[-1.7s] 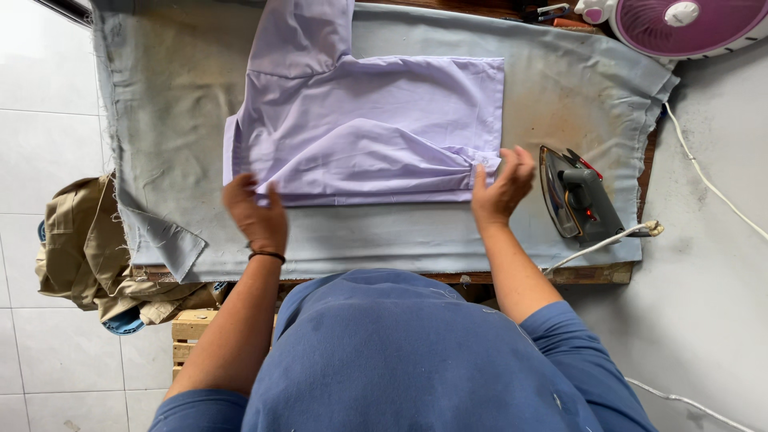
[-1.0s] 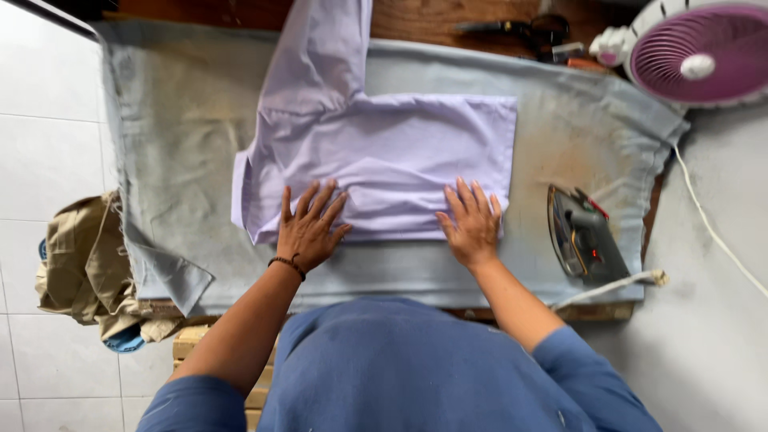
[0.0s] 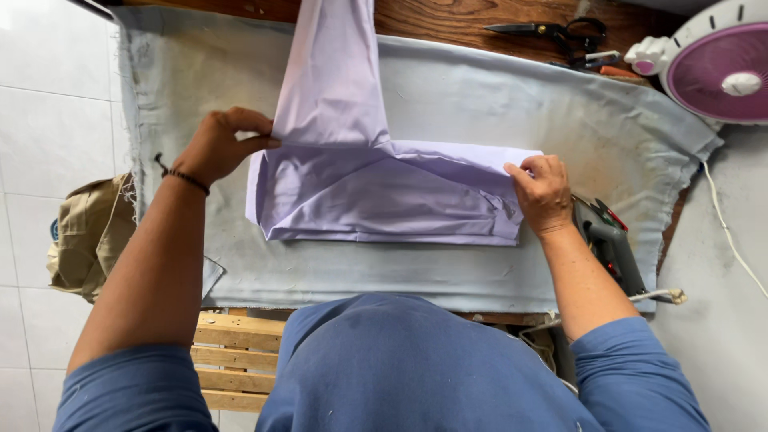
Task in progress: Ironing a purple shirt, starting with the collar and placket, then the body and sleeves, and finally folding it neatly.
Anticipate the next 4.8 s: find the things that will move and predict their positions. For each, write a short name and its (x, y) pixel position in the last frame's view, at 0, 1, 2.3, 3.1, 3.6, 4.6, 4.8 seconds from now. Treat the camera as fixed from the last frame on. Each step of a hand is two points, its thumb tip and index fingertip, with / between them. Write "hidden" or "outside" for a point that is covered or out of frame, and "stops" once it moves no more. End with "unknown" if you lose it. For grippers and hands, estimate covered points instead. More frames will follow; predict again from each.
purple shirt: (384, 190) (366, 185) (402, 191) (401, 193) (397, 195) (386, 199) (389, 203)
left hand: (277, 143)/(274, 129) (297, 157)/(291, 152) (284, 163)/(290, 161) (295, 153)/(289, 154) (282, 158)/(265, 146) (225, 157)/(239, 139) (254, 164)/(282, 155)
right hand: (517, 165)/(510, 170) outside (487, 195)/(487, 178) (503, 192)/(499, 196) (508, 195)/(501, 196) (330, 307)/(317, 301) (319, 309)/(305, 297)

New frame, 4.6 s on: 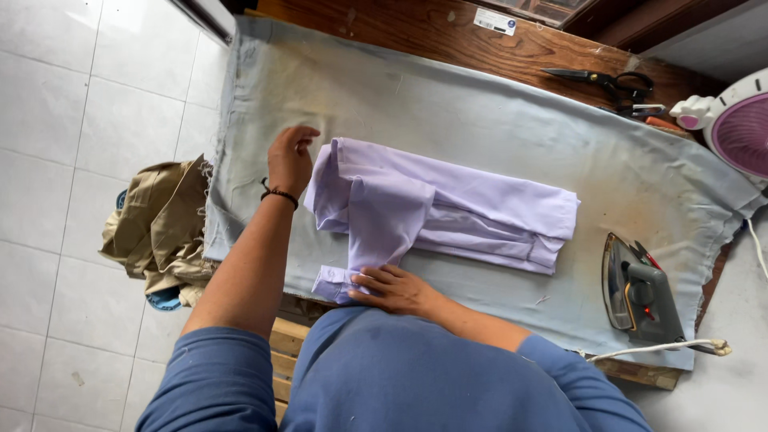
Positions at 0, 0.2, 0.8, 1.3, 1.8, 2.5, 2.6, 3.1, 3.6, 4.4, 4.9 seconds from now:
purple shirt: (438, 206) (442, 209) (445, 213) (448, 216) (451, 215) (449, 207) stops
left hand: (302, 148)/(319, 135) (329, 156)/(354, 152) (349, 183)/(371, 176) (400, 224)/(419, 203) (380, 223)/(378, 204) (372, 157)/(365, 151) (371, 159)/(366, 149) (430, 210)/(422, 159) (434, 232)/(433, 171) (431, 235)/(425, 171) (371, 162)/(362, 152)
right hand: (370, 300)/(359, 292) (357, 302)/(347, 287) (393, 354)/(386, 315) (415, 379)/(429, 369) (551, 271)/(561, 278) (577, 209)/(570, 225) (573, 208)/(579, 223) (505, 209)/(540, 191) (458, 195)/(476, 193) (553, 212)/(568, 221) (571, 216)/(594, 224)

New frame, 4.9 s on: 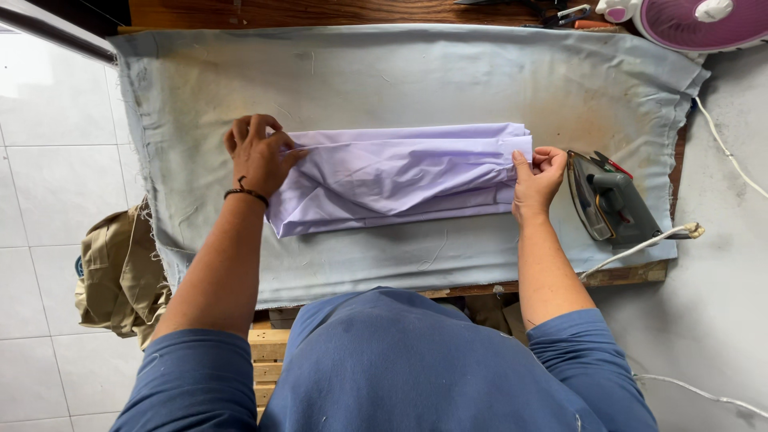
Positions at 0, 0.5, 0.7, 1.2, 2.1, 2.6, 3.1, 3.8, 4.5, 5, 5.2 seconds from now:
purple shirt: (396, 176) (392, 179) (394, 180) (388, 178) (397, 160) (399, 167) (409, 164) (406, 163) (398, 164) (393, 169) (393, 169)
gray clothes iron: (610, 200) (610, 200) (610, 200) (608, 196) (379, 195) (363, 190) (310, 192) (297, 160) (301, 246) (411, 174) (459, 174)
left hand: (302, 154)/(290, 147) (314, 153)/(303, 129) (361, 182)/(326, 133) (378, 209)/(374, 171) (265, 201)/(258, 198) (263, 209)/(260, 207) (264, 209)/(262, 210) (260, 207)/(257, 214) (256, 207)/(253, 210) (353, 186)/(340, 149) (355, 189)/(341, 149)
right hand: (516, 148)/(540, 149) (496, 150)/(519, 140) (465, 161)/(491, 134) (598, 202)/(634, 174) (365, 176)/(392, 165) (349, 168)/(377, 161) (296, 174)/(326, 159) (279, 136)/(305, 125) (296, 260)/(307, 238) (406, 158)/(433, 155) (454, 156)/(481, 158)

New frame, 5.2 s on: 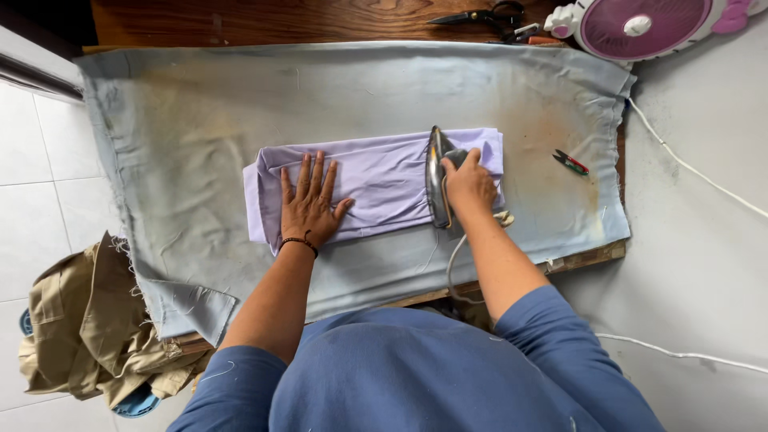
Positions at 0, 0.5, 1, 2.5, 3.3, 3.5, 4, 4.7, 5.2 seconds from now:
purple shirt: (376, 186) (376, 186) (376, 186) (450, 167) (420, 211) (420, 218) (434, 218) (434, 213) (446, 212)
gray clothes iron: (448, 178) (470, 221) (521, 174) (571, 210) stops
left hand: (352, 200)/(334, 163) (353, 200)/(334, 163) (355, 204)/(334, 166) (527, 191)/(547, 149) (378, 235)/(366, 241) (391, 221)/(381, 220) (424, 166)/(408, 156) (392, 250)/(385, 250) (415, 252)/(425, 236)
right hand: (441, 161)/(465, 161) (461, 206)/(483, 207) (517, 154)/(539, 157) (415, 206)/(417, 191) (451, 232)/(447, 243) (463, 229)/(465, 237) (490, 196)/(489, 206) (449, 280)/(459, 283) (451, 284)/(472, 286)

